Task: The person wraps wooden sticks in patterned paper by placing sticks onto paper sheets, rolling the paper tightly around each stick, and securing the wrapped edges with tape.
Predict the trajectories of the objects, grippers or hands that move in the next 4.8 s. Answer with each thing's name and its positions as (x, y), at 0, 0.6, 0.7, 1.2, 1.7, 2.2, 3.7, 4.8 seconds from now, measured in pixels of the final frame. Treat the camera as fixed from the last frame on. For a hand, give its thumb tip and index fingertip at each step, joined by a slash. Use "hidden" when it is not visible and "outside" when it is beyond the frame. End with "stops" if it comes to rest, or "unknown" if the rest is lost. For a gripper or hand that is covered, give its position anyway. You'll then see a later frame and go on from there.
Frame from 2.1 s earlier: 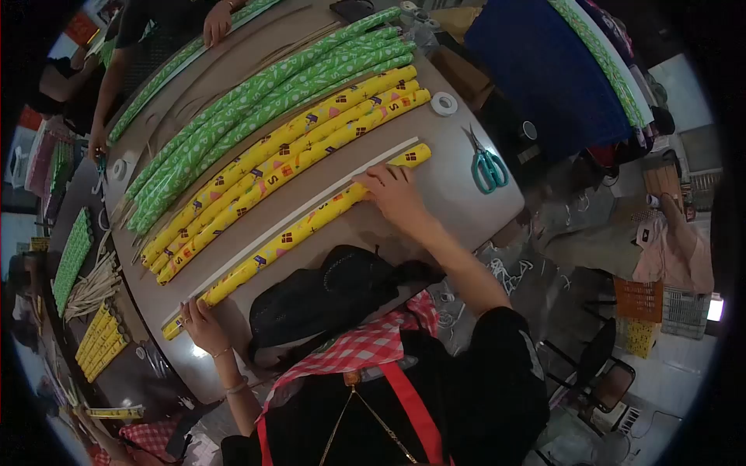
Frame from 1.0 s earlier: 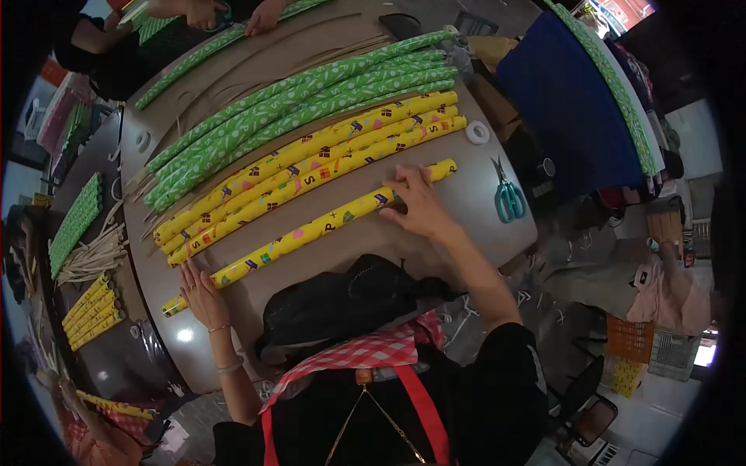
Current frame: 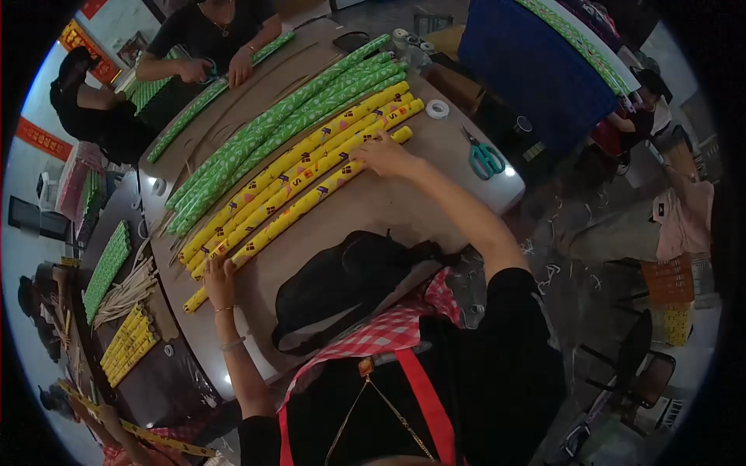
yellow patterned paper roll: (298, 209) (300, 225) (301, 223) (304, 220) (300, 222) (301, 220) (273, 243) (259, 251)
left hand: (229, 262)/(222, 260) (239, 270)/(235, 270) (239, 269)/(235, 268) (240, 268)/(234, 267) (239, 265)/(235, 266) (239, 265)/(235, 267) (243, 266)/(236, 267) (267, 256)/(237, 244)
right hand: (363, 165)/(354, 158) (304, 248)/(282, 229) (313, 237)/(293, 218) (422, 157)/(410, 144) (363, 192)/(347, 189) (349, 207)/(334, 195) (291, 244)/(262, 246) (275, 253)/(254, 249)

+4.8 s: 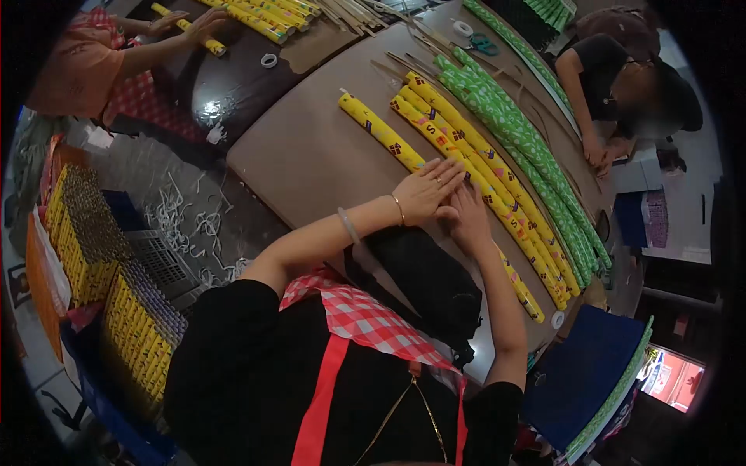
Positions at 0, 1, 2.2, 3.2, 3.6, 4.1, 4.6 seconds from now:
yellow patterned paper roll: (452, 197) (445, 195) (452, 202) (447, 196) (452, 202) (457, 212) (456, 207)
left hand: (455, 213)/(462, 173) (372, 141)/(384, 114) (408, 153)/(395, 124) (401, 153)/(395, 128) (388, 144)/(397, 122) (366, 131)/(374, 104) (399, 164)/(403, 138)
right hand: (447, 211)/(448, 185) (440, 214)/(443, 182) (416, 185)/(424, 165) (405, 159)/(417, 149) (456, 214)/(467, 182) (513, 305)/(527, 294) (513, 301)/(526, 290)

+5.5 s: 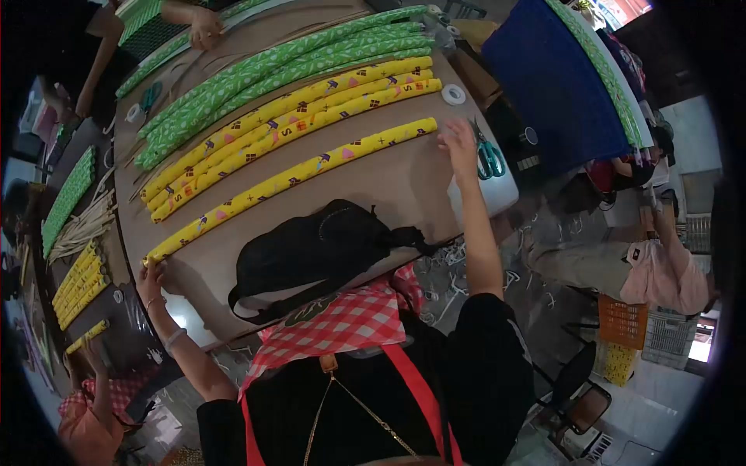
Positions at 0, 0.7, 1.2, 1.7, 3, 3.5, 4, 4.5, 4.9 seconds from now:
yellow patterned paper roll: (286, 179) (284, 121) (275, 96) (246, 100) stops
yellow patterned paper roll: hidden hidden hidden hidden hidden hidden outside outside (306, 442)
left hand: (148, 258)/(152, 260) (133, 221)/(137, 220) (133, 187)/(140, 187) (139, 204)/(138, 199) (316, 364)/(317, 365) (337, 430)/(341, 429) (355, 457)/(361, 451) (344, 455)/(349, 453) (273, 401)/(270, 398)
right hand: (446, 134)/(457, 117) (448, 80)/(465, 70) (427, 56)/(445, 44) (428, 65)/(437, 52) (367, 156)/(367, 146) (322, 151)/(322, 140) (330, 139)/(330, 128) (366, 151)/(368, 141) (365, 150)/(362, 139)

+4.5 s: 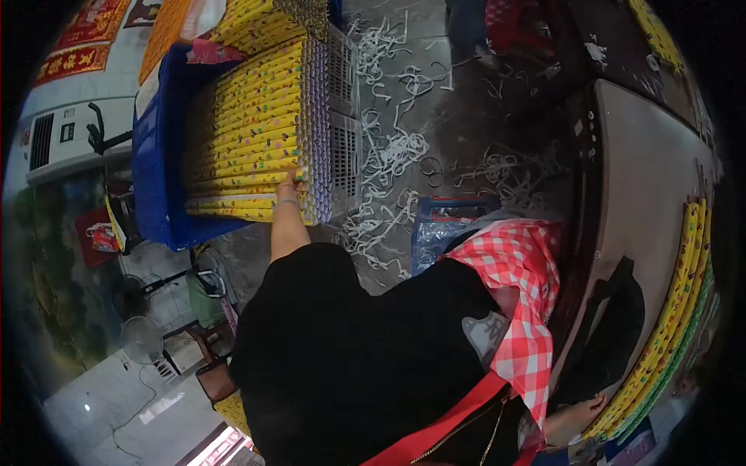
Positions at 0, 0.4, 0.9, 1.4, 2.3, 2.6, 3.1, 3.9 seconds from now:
yellow patterned paper roll: (242, 181) (365, 173) (612, 230) (703, 286) (673, 389) (640, 420) (624, 370) (620, 366)
left hand: (288, 168)/(291, 177) (465, 172)/(463, 162) (656, 280)/(670, 247) (622, 426)/(637, 418) (596, 446)/(601, 450) unknown
right hand: (600, 401)/(601, 398) (600, 397)/(603, 394) (594, 416)/(598, 410) unknown

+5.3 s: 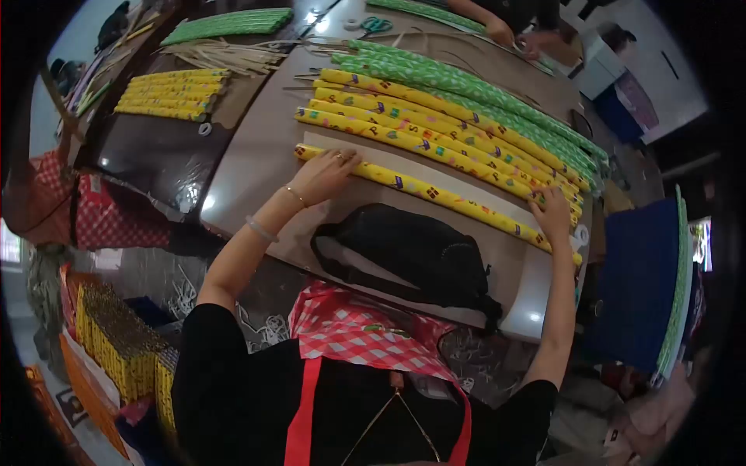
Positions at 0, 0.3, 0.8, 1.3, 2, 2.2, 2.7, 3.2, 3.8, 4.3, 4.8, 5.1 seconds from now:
yellow patterned paper roll: (443, 198) (445, 200) (460, 209) (444, 205) (430, 195) (429, 196) (418, 202) stops
white tape roll: (580, 235) (580, 235) (582, 232) (593, 218) (395, 152) (392, 158) (383, 156) (378, 160) (366, 159) (368, 159) (372, 160) (392, 158)
left hand: (345, 177)/(357, 157) (346, 176)/(360, 156) (344, 177)/(360, 157) (348, 183)/(357, 160) (354, 183)/(351, 165) (354, 177)/(355, 158) (368, 147)/(365, 150) (322, 138)/(321, 140) (307, 138)/(303, 139) stops
right hand: (534, 202)/(539, 192) (554, 202)/(559, 194) (577, 233)/(581, 237) (606, 227)/(594, 208) (399, 135)/(381, 147) (392, 142)/(381, 151) (381, 146)/(383, 162) (371, 147)/(371, 164) (371, 153)/(374, 161) (370, 152)/(374, 161) (370, 150)/(378, 163) (383, 148)/(396, 161)

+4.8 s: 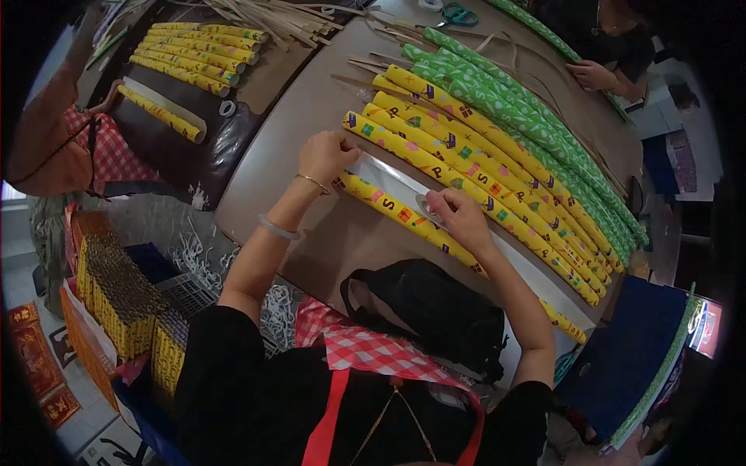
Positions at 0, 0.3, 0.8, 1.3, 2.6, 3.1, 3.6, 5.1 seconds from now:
white tape roll: (429, 206) (453, 214) (467, 219) (461, 220) (452, 216) (464, 223) (538, 280) (534, 273)
left hand: (355, 154)/(349, 152) (356, 154)/(349, 150) (357, 152)/(349, 151) (358, 152)/(348, 150) (437, 194)/(431, 190) (440, 198)/(429, 191) stops
right hand: (430, 197)/(434, 210) (447, 204)/(455, 216) (460, 211)/(475, 218) (457, 212)/(471, 216) (458, 210)/(470, 212) (458, 225)/(482, 223) (536, 274)/(536, 279) (530, 265)/(541, 274)

